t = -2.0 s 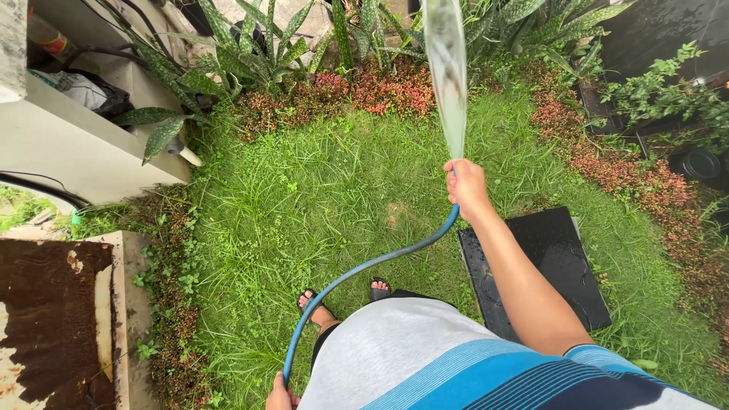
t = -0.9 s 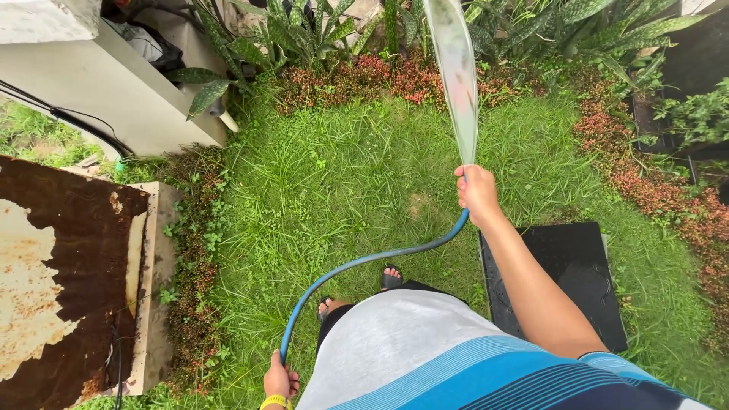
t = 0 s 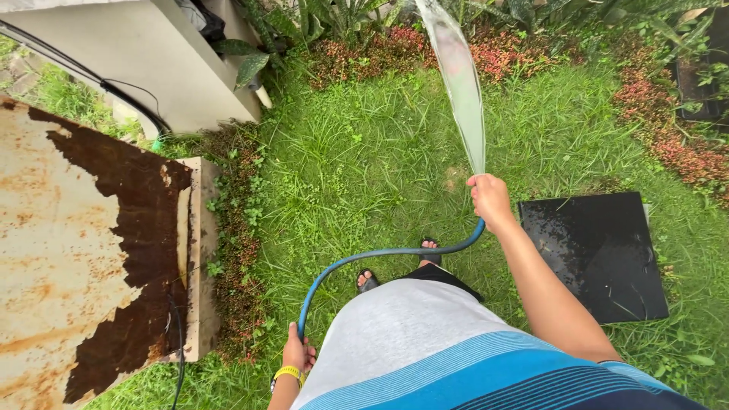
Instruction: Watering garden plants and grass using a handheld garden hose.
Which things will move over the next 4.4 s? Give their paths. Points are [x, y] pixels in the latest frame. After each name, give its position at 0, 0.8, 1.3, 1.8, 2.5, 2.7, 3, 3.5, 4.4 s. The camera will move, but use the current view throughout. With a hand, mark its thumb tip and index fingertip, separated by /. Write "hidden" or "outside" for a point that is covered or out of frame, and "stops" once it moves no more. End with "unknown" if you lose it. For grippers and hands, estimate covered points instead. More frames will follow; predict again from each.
blue garden hose: [382, 252] [355, 265] [350, 267] [351, 267] [347, 265] [346, 265] [346, 263] [348, 269] [350, 270]
left hand: [291, 323]/[307, 342] [283, 328]/[299, 348] [280, 331]/[296, 351] stops
right hand: [479, 181]/[467, 184] [424, 195]/[416, 204] [401, 199]/[396, 209] [401, 199]/[399, 210] [410, 191]/[402, 200] [412, 188]/[402, 197] [409, 187]/[400, 196] [407, 194]/[401, 205] [416, 201]/[409, 208]

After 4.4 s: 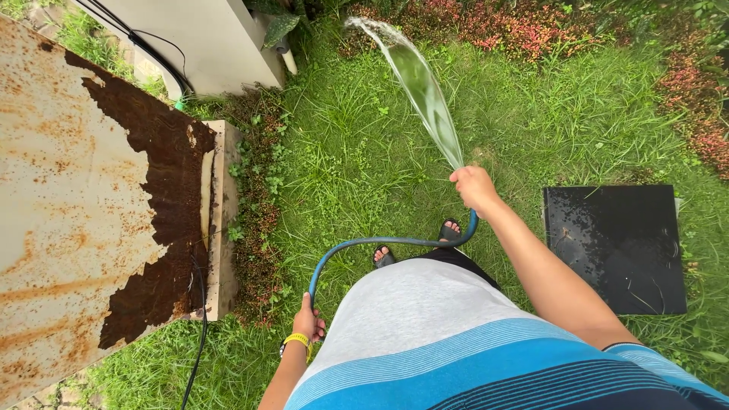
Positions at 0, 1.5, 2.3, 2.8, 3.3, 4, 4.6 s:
blue garden hose: [383, 240] [390, 241] [396, 238] [416, 234] [470, 235] [484, 244] [487, 243]
left hand: [305, 293]/[317, 314] [304, 294]/[318, 316] [304, 287]/[316, 309] [325, 289]/[336, 311] [380, 300]/[394, 321] [410, 315]/[430, 335] [406, 307]/[424, 330]
right hand: [459, 174]/[450, 180] [478, 177]/[467, 184] [500, 180]/[486, 183] [524, 167]/[510, 170] [569, 151]/[553, 159] [567, 152]/[551, 160] [566, 157]/[554, 166]

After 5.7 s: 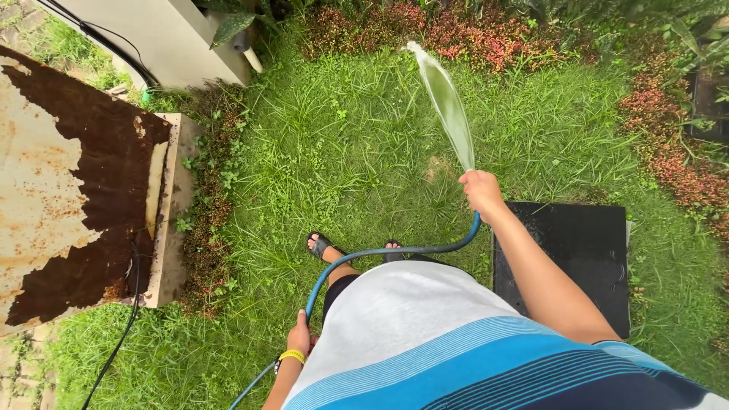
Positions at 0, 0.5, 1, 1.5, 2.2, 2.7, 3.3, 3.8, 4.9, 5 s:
blue garden hose: [382, 251] [382, 250] [383, 250] [384, 246] [380, 247] [374, 252] [357, 248] [323, 228] [286, 160] [289, 156]
left hand: [300, 309]/[315, 331] [300, 310]/[312, 333] [300, 310]/[314, 331] [299, 309]/[313, 331] [301, 312]/[314, 334] [304, 315]/[319, 336] [304, 319]/[322, 341] [281, 311]/[304, 328] [275, 288]/[297, 290] [276, 284]/[298, 284]
right hand: [471, 174]/[458, 181] [469, 173]/[457, 180] [476, 167]/[463, 175] [476, 164]/[464, 171] [451, 164]/[441, 174] [424, 170]/[418, 184] [390, 163]/[388, 174] [334, 136]/[334, 147] [251, 47]/[259, 65] [251, 44]/[259, 61]

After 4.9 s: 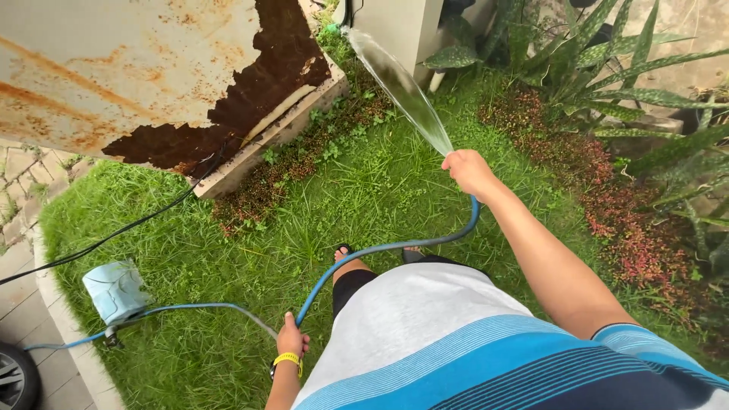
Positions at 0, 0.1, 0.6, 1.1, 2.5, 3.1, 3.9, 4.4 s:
blue garden hose: [387, 246] [392, 244] [406, 231] [408, 223] [415, 236] [415, 229] [405, 220] [404, 220]
left hand: [287, 313]/[300, 331] [290, 312]/[305, 326] [306, 309]/[321, 322] [306, 302]/[318, 314] [311, 304]/[323, 318] stops
right hand: [451, 157]/[442, 169] [453, 153]/[445, 166] [454, 138]/[447, 150] [463, 129]/[453, 141] [466, 146]/[460, 160] [471, 135]/[462, 150] [459, 112]/[449, 126] [455, 111]/[445, 124]

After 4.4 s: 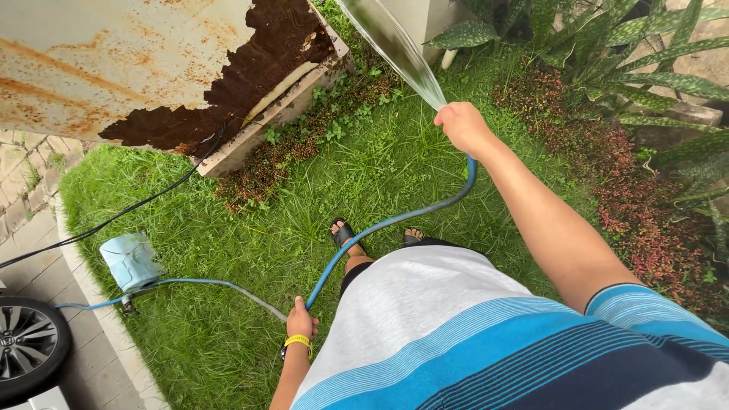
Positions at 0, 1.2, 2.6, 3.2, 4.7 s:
blue garden hose: [391, 221] [406, 242] [411, 247] stops
right hand: [444, 112]/[434, 125] [474, 155]/[465, 167] [484, 174]/[475, 183] [458, 178]/[451, 191] [465, 185]/[460, 198]

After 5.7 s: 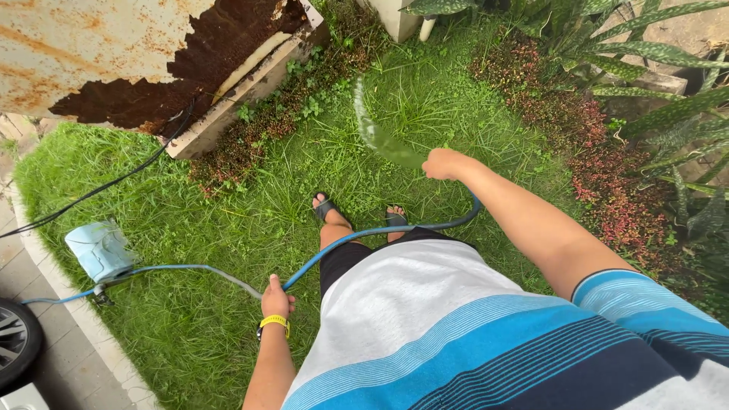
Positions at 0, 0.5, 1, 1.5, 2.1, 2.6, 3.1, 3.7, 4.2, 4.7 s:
blue garden hose: [382, 230] [384, 227] [367, 227] [301, 205] [285, 205] [285, 207] [287, 207] [285, 209] [273, 209] [277, 210]
left hand: [274, 276]/[286, 289] [279, 267]/[289, 280] [250, 260]/[266, 274] [201, 260]/[216, 275] [200, 243]/[211, 265] [200, 238]/[210, 261] [199, 235]/[208, 259] stops
right hand: [427, 169]/[432, 176] [421, 183]/[432, 192] [450, 167]/[452, 173] [411, 160]/[402, 160] [390, 172]/[380, 171] [391, 177]/[380, 175] [398, 179]/[388, 176] [393, 185]/[384, 181] [372, 188]/[362, 186] [383, 192]/[373, 189]

